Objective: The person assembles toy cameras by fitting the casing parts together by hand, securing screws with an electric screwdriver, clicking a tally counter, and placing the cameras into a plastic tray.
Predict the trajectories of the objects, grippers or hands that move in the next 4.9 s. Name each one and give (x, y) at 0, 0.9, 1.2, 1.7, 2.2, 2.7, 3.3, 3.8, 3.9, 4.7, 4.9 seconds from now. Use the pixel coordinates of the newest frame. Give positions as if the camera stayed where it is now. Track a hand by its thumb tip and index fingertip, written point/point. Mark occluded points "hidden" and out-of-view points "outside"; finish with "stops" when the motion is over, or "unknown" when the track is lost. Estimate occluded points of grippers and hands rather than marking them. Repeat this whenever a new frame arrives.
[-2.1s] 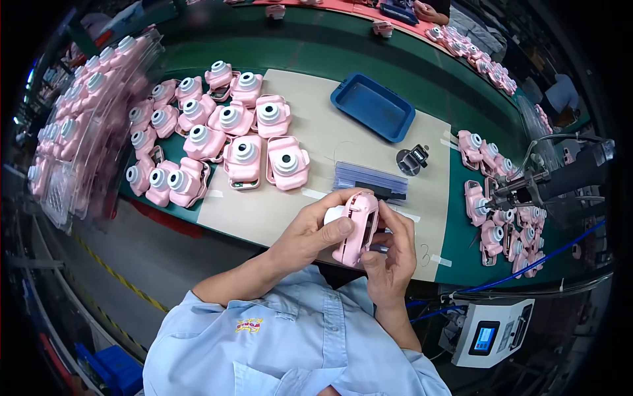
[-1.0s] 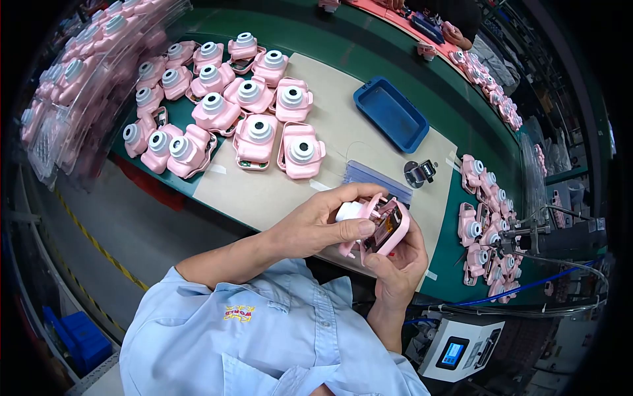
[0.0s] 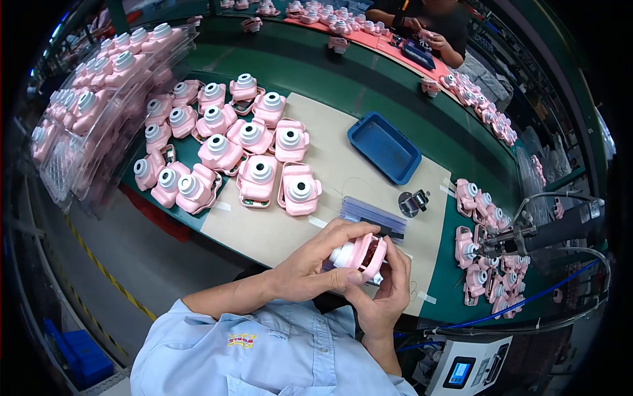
pink toy camera: (361, 257) (354, 249) (335, 224) (356, 230) (381, 243) (383, 249) (368, 250) (380, 259) (380, 255) (379, 246) (381, 247)
dark gray electric screwdriver: (554, 233) (554, 233) (554, 233) (554, 233) (554, 233) (554, 233) (554, 233) (554, 233) (554, 233) (574, 224) (567, 211)
left hand: (358, 279)/(377, 231) (355, 273)/(366, 218) (315, 208)/(348, 193) (324, 219)/(352, 199) (362, 254)/(369, 185) (371, 299)/(381, 204) (363, 298)/(380, 209) (372, 284)/(405, 227) (373, 278)/(404, 225) (376, 270)/(395, 223) (375, 274)/(399, 226)
right hand: (338, 279)/(383, 239) (351, 269)/(380, 234) (373, 270)/(383, 235) (345, 276)/(377, 237) (370, 273)/(399, 256) (369, 279)/(393, 261) (364, 291)/(377, 269) (517, 380)/(533, 365) (538, 356)/(552, 339) (572, 199)/(576, 188) (557, 184)/(565, 175)

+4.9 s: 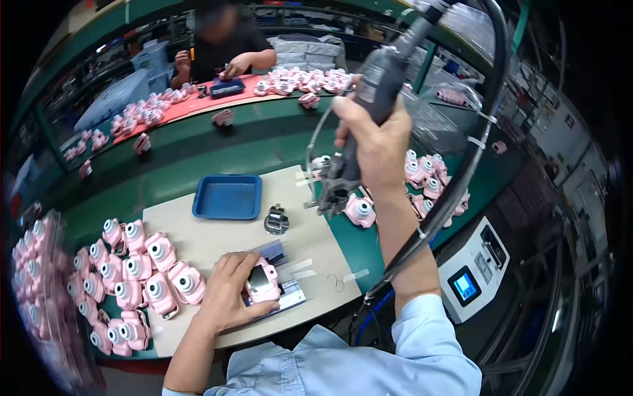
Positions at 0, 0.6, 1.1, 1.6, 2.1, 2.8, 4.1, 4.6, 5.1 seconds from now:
dark gray electric screwdriver: (368, 114) (181, 230) (173, 230) (165, 237) (173, 222) (182, 305) (314, 218) (326, 174) (312, 175)
left hand: (275, 302)/(261, 255) (268, 299)/(255, 255) (268, 300)/(257, 257) (268, 300)/(257, 256) (270, 299)/(258, 256) (270, 302)/(259, 257) (275, 291)/(276, 281) (273, 301)/(272, 285) (273, 299)/(271, 282)
right hand: (339, 104)/(354, 83) (253, 136)/(268, 100) (245, 141)/(261, 104) (237, 147)/(253, 107) (227, 151)/(234, 122) (283, 164)/(291, 126) (286, 190)/(299, 139) (275, 206)/(300, 154) (274, 213)/(293, 158)

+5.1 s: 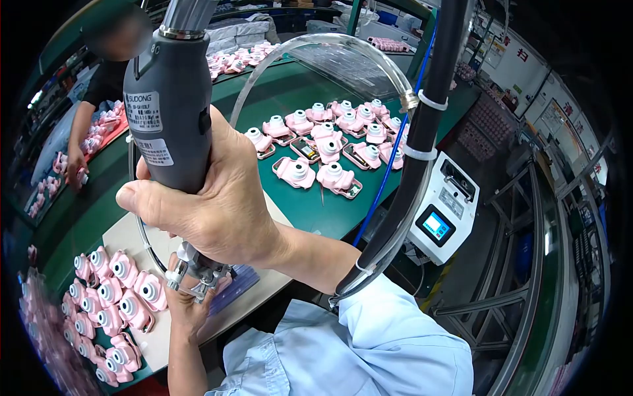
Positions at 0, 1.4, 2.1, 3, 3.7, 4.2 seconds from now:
dark gray electric screwdriver: (176, 148) (173, 196) (190, 194) (190, 196) (187, 204) (153, 224)
left hand: (221, 284)/(213, 268) (217, 278)/(212, 272) (213, 288)/(200, 253) (215, 294)/(197, 249) (214, 293)/(196, 250) (204, 298)/(200, 256)
right hand: (138, 195)/(142, 139) (126, 171)/(137, 122) (146, 171)/(160, 121) (150, 174)/(161, 126) (147, 180)/(154, 145) (95, 204)/(104, 146)

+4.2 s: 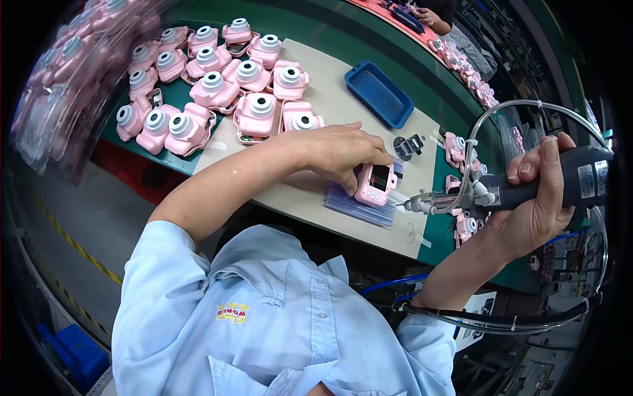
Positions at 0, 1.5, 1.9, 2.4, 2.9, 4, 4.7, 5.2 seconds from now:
dark gray electric screwdriver: (534, 185) (524, 186) (516, 179) (504, 173) (496, 161) (521, 106) (474, 73) (465, 64)
left hand: (346, 191)/(384, 166) (369, 203)/(369, 198) (364, 186)/(372, 184) (356, 167)/(387, 164) (355, 172)/(390, 178) (356, 148)/(396, 132) (356, 143)/(395, 141) (356, 141)/(387, 151)
right hand: (552, 140)/(559, 126) (557, 156)/(556, 121) (544, 135)/(548, 116) (518, 116)/(528, 103) (495, 108)/(513, 90) (524, 61)/(531, 57) (467, 36)/(476, 28) (448, 30)/(455, 20)

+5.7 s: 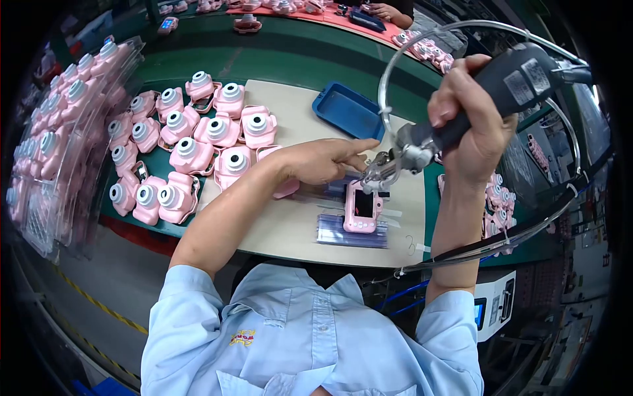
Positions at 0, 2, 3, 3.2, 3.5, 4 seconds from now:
pink toy camera: (362, 207) (25, 203) (19, 203) (19, 203) (19, 203) hidden
dark gray electric screwdriver: (470, 111) hidden (540, 174) stops
left hand: (337, 175)/(372, 159) (41, 192)/(23, 190) (54, 208)/(34, 198) (53, 210)/(33, 194) (52, 207)/(29, 189) (206, 155)/(210, 98)
right hand: (456, 69)/(463, 53) (508, 310)/(510, 302) (352, 260)/(358, 244) (388, 258)/(399, 251) (515, 280)/(521, 280) (520, 255)/(526, 252)

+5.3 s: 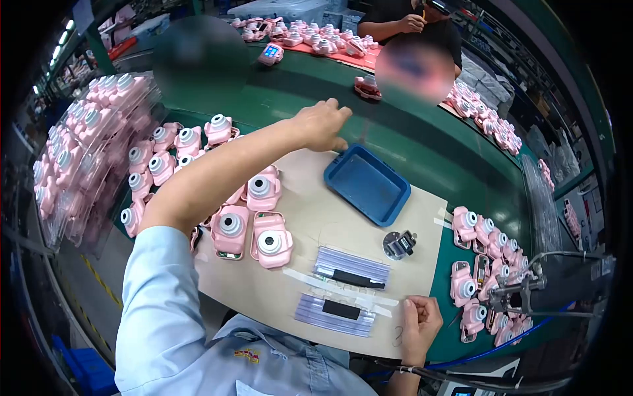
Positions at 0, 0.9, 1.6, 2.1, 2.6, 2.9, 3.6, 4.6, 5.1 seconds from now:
pink toy camera: (368, 88) hidden (467, 230) (367, 360) (326, 323) (319, 327) (343, 330) (345, 322) (339, 328)
left hand: (339, 145)/(343, 118) (389, 105)/(387, 91) (411, 216)/(438, 192) (335, 327)/(378, 246) (319, 269)/(351, 250) (327, 275)/(358, 270) (349, 306)/(372, 269) (363, 303)/(375, 271) (333, 286)/(370, 266)
right hand: (407, 304)/(409, 303) (409, 301)/(412, 296) (427, 305)/(434, 290) (375, 320)/(379, 279) (362, 308)/(371, 280) (368, 316)/(379, 291) (387, 328)/(394, 310) (370, 325)/(388, 300) (361, 329)/(384, 305)

